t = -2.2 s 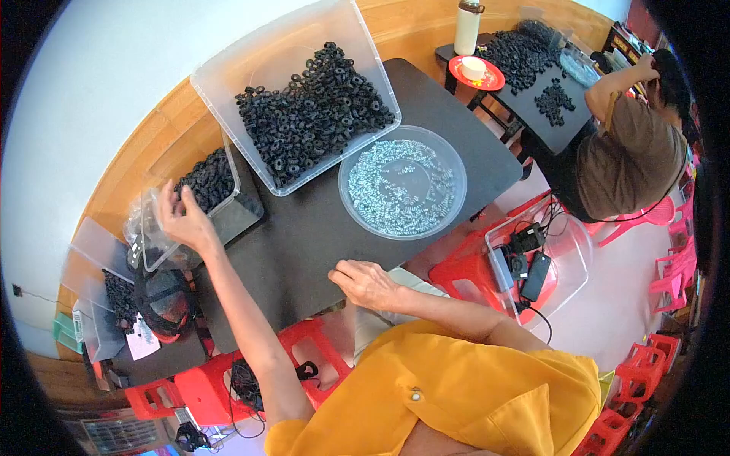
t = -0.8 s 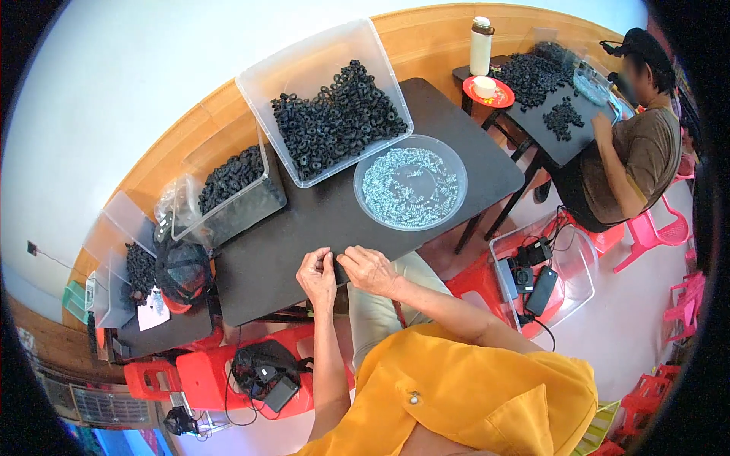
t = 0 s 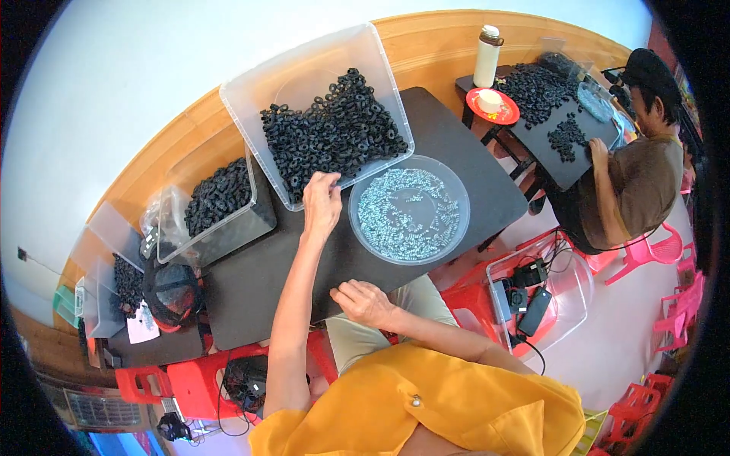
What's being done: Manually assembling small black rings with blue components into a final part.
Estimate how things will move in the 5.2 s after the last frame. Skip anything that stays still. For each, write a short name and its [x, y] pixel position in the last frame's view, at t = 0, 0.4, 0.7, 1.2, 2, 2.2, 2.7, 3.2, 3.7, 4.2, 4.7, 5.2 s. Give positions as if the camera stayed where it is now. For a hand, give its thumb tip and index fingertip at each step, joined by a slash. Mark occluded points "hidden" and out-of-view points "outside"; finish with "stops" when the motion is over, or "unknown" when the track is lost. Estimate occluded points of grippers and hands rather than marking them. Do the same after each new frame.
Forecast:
black plastic ring: hidden [351, 175] [353, 177] [340, 214] [357, 218] [359, 218] [362, 221] [358, 217] [356, 217] [356, 216] [359, 218] [361, 221]
small silvery-blue component: hidden hidden hidden hidden [388, 196] [361, 212] [361, 218] hidden hidden hidden hidden hidden
black plastic ring: hidden hidden hidden hidden hidden hidden hidden hidden [354, 163] [363, 180] [366, 213] [363, 219]
left hand: [338, 190]/[339, 175] [351, 182]/[349, 171] [353, 181]/[351, 175] [338, 212]/[339, 209] [355, 222]/[357, 211] stops
right hand: [345, 300]/[338, 293] [345, 300]/[339, 292] [347, 297]/[344, 293] [415, 197]/[413, 194] [391, 198]/[390, 198] [368, 214]/[369, 211] [364, 219]/[369, 217] [357, 172]/[352, 170] [356, 166]/[353, 162] [365, 183]/[361, 179] [372, 215]/[367, 210] [371, 219]/[368, 214]

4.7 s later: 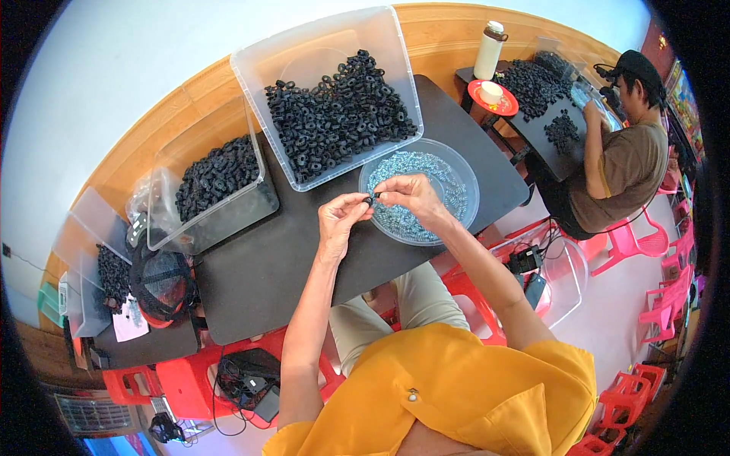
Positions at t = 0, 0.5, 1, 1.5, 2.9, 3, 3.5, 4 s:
left hand: [366, 205]/[366, 195] [366, 206]/[367, 196] [369, 208]/[369, 201] [366, 204]/[365, 202] [355, 202]/[352, 202] [353, 201]/[350, 200] [200, 167]/[192, 160] [101, 415]/[82, 409]
right hand: [383, 197]/[377, 193] [382, 201]/[378, 196] [383, 203]/[382, 200] [380, 199]/[379, 197] [361, 212]/[356, 200] [362, 215]/[357, 198] [357, 273]/[355, 267] [365, 272]/[362, 266]

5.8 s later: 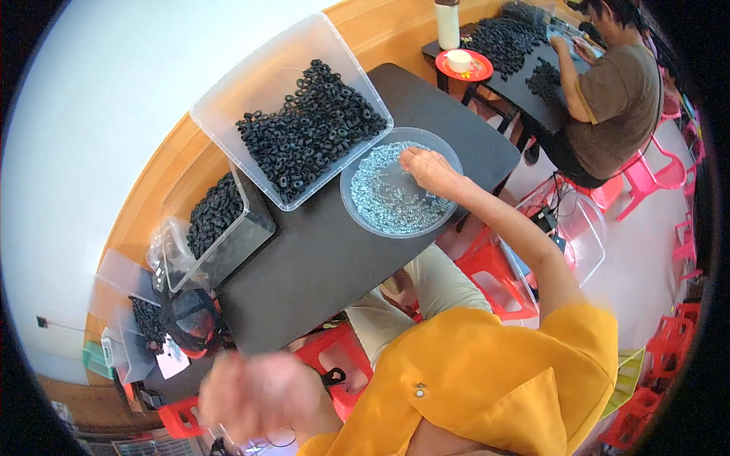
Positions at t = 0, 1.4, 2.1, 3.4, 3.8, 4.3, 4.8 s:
black plastic ring: hidden hidden [320, 185] [333, 204] stops
left hand: [250, 433]/[226, 412] [332, 177]/[331, 167] [314, 182]/[315, 174] [328, 202]/[330, 196] [329, 203]/[331, 197] unknown
right hand: [409, 166]/[409, 163] [415, 162]/[413, 163] [436, 161]/[430, 159] [429, 171]/[427, 170] [411, 168]/[411, 164] [417, 161]/[413, 155] [419, 169]/[414, 161]

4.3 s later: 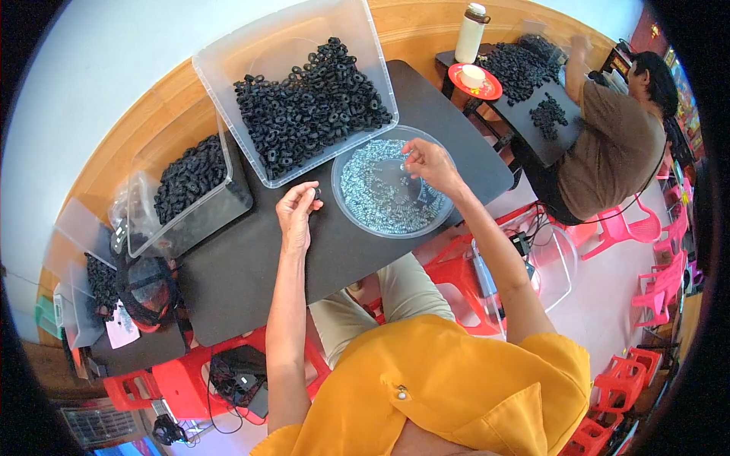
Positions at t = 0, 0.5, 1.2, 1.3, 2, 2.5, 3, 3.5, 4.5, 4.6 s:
black plastic ring: [317, 192] [318, 192] [328, 191] [329, 193] [328, 193] [341, 187] [326, 188] stops
small silvery-blue component: [403, 166] [403, 165] [380, 176] [364, 185] [344, 194] [342, 183] [332, 183] [323, 184] hidden hidden
right hand: [409, 163]/[406, 156] [408, 171]/[405, 162] [390, 179]/[383, 176] [373, 188]/[367, 185] [354, 194]/[350, 191] [353, 185]/[349, 180] [330, 185]/[326, 180] [329, 142]/[322, 141] [333, 182]/[329, 180] [333, 182]/[329, 180]

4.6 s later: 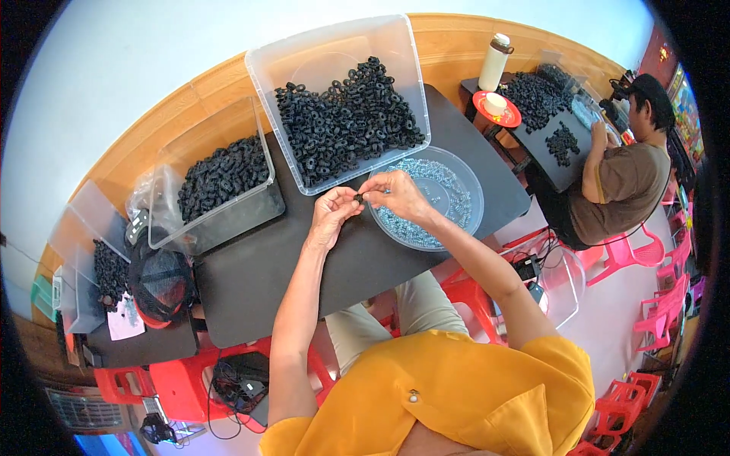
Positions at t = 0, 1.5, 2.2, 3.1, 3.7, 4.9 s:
left hand: [356, 202]/[355, 194] [361, 201]/[360, 196] [352, 199]/[350, 200] [350, 196]/[348, 195] [215, 170]/[201, 158] [418, 213]/[416, 207]
right hand: [367, 195]/[363, 192] [373, 195]/[372, 193] [359, 204]/[350, 190] [381, 199]/[376, 180] [436, 200]/[432, 197] [424, 207]/[423, 195]

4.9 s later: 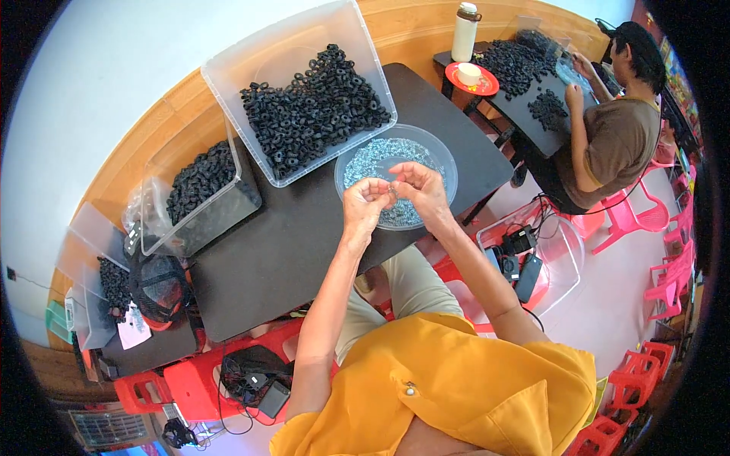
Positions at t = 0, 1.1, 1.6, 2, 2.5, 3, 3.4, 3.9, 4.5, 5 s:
black plastic ring: hidden hidden hidden hidden hidden hidden hidden [319, 158] [325, 195] [329, 198]
small silvery-blue component: hidden [409, 163] [424, 165] [424, 172] [419, 176] [419, 183] [433, 187] [424, 191] [332, 191] [328, 193]
left hand: [391, 192]/[388, 186] [391, 172]/[391, 160] outside unknown
right hand: [395, 185]/[392, 173] [417, 164]/[411, 163] [425, 164]/[424, 169] [425, 172]/[425, 175] [422, 177]/[421, 180] [420, 182]/[419, 185] [435, 187]/[434, 188] [427, 188]/[425, 189] [340, 190]/[339, 187] [333, 192]/[334, 188]

